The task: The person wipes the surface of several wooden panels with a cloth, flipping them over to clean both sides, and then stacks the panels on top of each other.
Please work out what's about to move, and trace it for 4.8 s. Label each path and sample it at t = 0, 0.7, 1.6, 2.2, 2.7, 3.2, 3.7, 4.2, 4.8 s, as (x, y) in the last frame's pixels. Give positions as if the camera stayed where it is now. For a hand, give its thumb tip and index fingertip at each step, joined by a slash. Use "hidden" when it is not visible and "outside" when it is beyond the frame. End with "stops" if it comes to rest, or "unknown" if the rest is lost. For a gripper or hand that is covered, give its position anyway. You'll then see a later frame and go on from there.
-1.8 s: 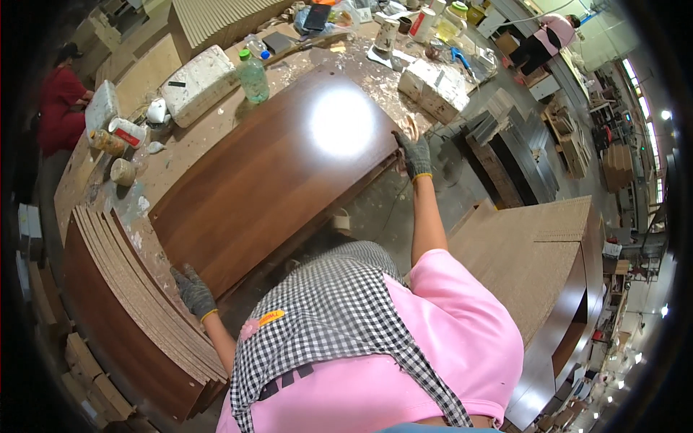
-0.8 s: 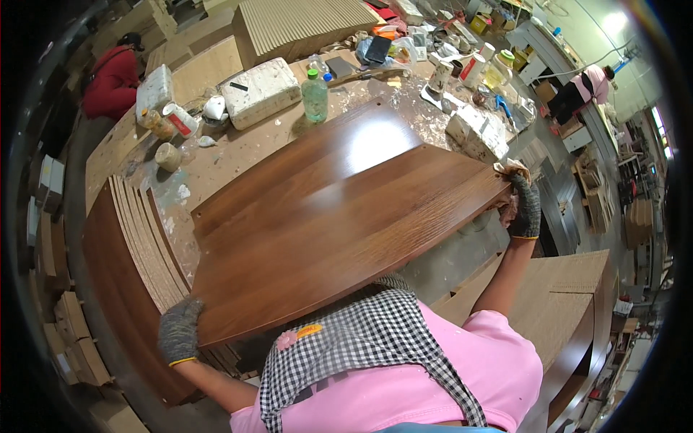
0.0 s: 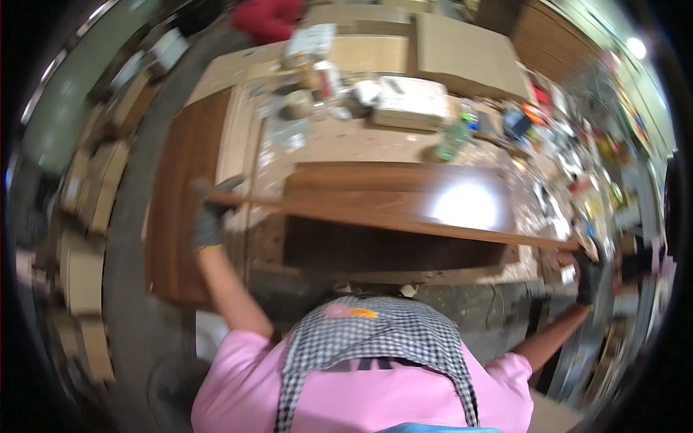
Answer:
glossy brown wooden panel: (395, 220) (367, 196) (415, 193) (407, 201) (394, 221) (412, 218) (403, 226) (403, 226) (397, 218)
stained beige cloth: (585, 247) (415, 143) (553, 152) (534, 202) (534, 208) (329, 192) (454, 189) (536, 239) (299, 177)
left hand: (205, 182)/(236, 180) (243, 157)/(251, 145) (247, 151)/(242, 147) (261, 172)/(259, 176) (275, 205)/(270, 209) (287, 211)/(278, 206) (283, 212)/(274, 206) (282, 221)/(272, 211) (280, 250)/(274, 238)
right hand: (580, 252)/(587, 239) (401, 137)/(415, 128) (566, 172)/(581, 160) (527, 202)/(526, 204) (537, 207)/(541, 207) (341, 219)/(338, 199) (443, 215)/(448, 209) (533, 234)/(541, 229) (290, 212)/(288, 188)

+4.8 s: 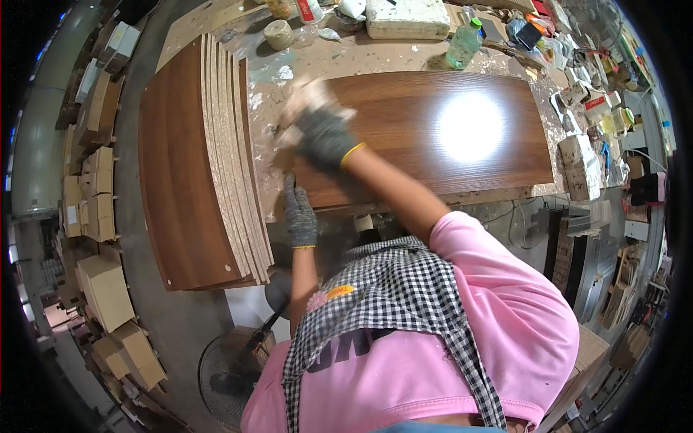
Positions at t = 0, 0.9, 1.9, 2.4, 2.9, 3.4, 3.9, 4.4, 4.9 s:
glossy brown wooden panel: (422, 135) (417, 147) (420, 154) (434, 143) (436, 149) (424, 149) (437, 144) (440, 138) (437, 131)
stained beige cloth: (306, 105) (309, 199) (559, 146) (560, 138) stops
left hand: (298, 191)/(289, 178) (264, 172)/(266, 153) (277, 169)/(268, 161) (303, 152)/(288, 147) (305, 159)/(289, 152) (307, 163)/(291, 157) (305, 163)/(292, 151) (313, 154)/(296, 148) (320, 152)/(304, 144)
right hand: (302, 146)/(296, 119) (286, 234)/(278, 231) (565, 124)/(563, 126) (567, 126)/(570, 127) (464, 64)/(455, 56) (515, 77)/(511, 69) (540, 75)/(538, 71) (471, 3)/outside (478, 7)/(481, 2)

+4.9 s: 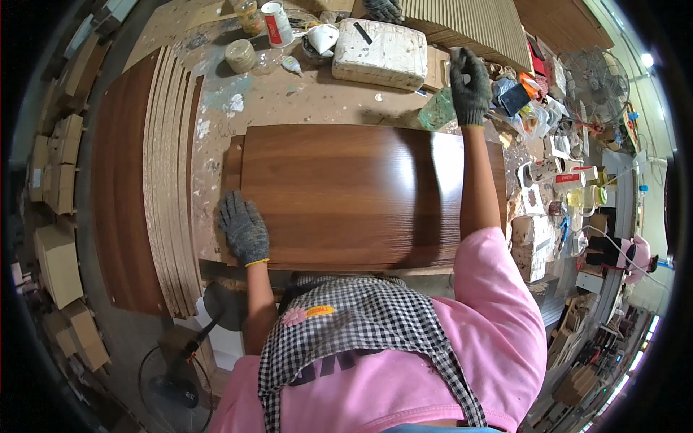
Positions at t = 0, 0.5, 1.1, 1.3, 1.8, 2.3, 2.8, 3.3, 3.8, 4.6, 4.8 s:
glossy brown wooden panel: (374, 195) (370, 193) (371, 200) (378, 196) (393, 197) (390, 187) (375, 189) (367, 194) (377, 195) (381, 193) (374, 197)
stained beige cloth: (511, 216) (511, 216) (511, 216) (511, 216) (511, 216) (511, 216) (519, 220) (297, 122) (335, 131) (506, 166) (494, 140)
small dark sanding piece: hidden (303, 119) (365, 118) (476, 161) hidden hidden hidden hidden hidden hidden hidden
left hand: (248, 204)/(234, 193) (256, 203)/(238, 193) (259, 204)/(240, 189) (256, 202)/(237, 189) (241, 201)/(226, 191) (246, 200)/(229, 192) (251, 188)/(238, 176) (252, 187)/(244, 173) (249, 184)/(241, 172) (234, 184)/(227, 173) (238, 186)/(232, 176)
right hand: (458, 63)/(464, 56) (308, 124)/(305, 120) (365, 124)/(368, 121) (474, 159)/(480, 155) (529, 191)/(527, 192) (495, 226)/(495, 216) (534, 213)/(533, 201) (250, 138)/(267, 121) (314, 152)/(318, 132) (510, 160)/(510, 159) (476, 150)/(485, 143)

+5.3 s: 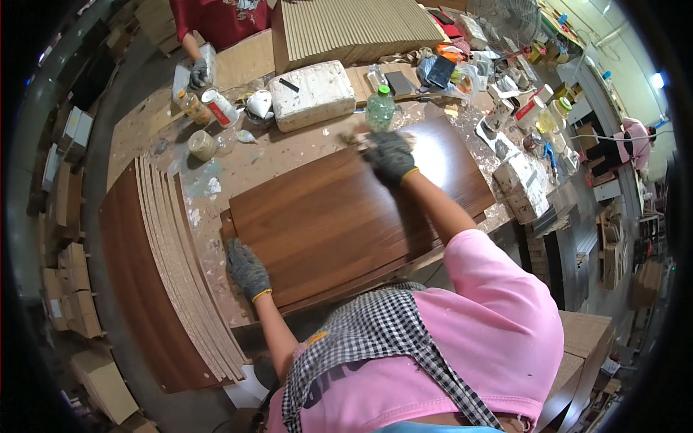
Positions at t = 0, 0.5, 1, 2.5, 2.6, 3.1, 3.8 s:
glossy brown wooden panel: (363, 211) (365, 214) (357, 216) (368, 211) (370, 212) (347, 215) (358, 215)
stained beige cloth: (374, 139) (358, 147) (434, 120) (495, 177) (506, 188) (345, 161) (407, 174)
left hand: (243, 249)/(234, 241) (239, 251)/(232, 244) (244, 248)/(235, 241) (243, 240)/(230, 234) (235, 241)/(224, 235) (220, 256)/(229, 240) (238, 219)/(222, 214)
right hand: (366, 154)/(361, 139) (349, 161)/(348, 148) (415, 133)/(428, 120) (476, 200)/(478, 192) (503, 196)/(506, 189) (334, 191)/(342, 167) (398, 201)/(403, 178)

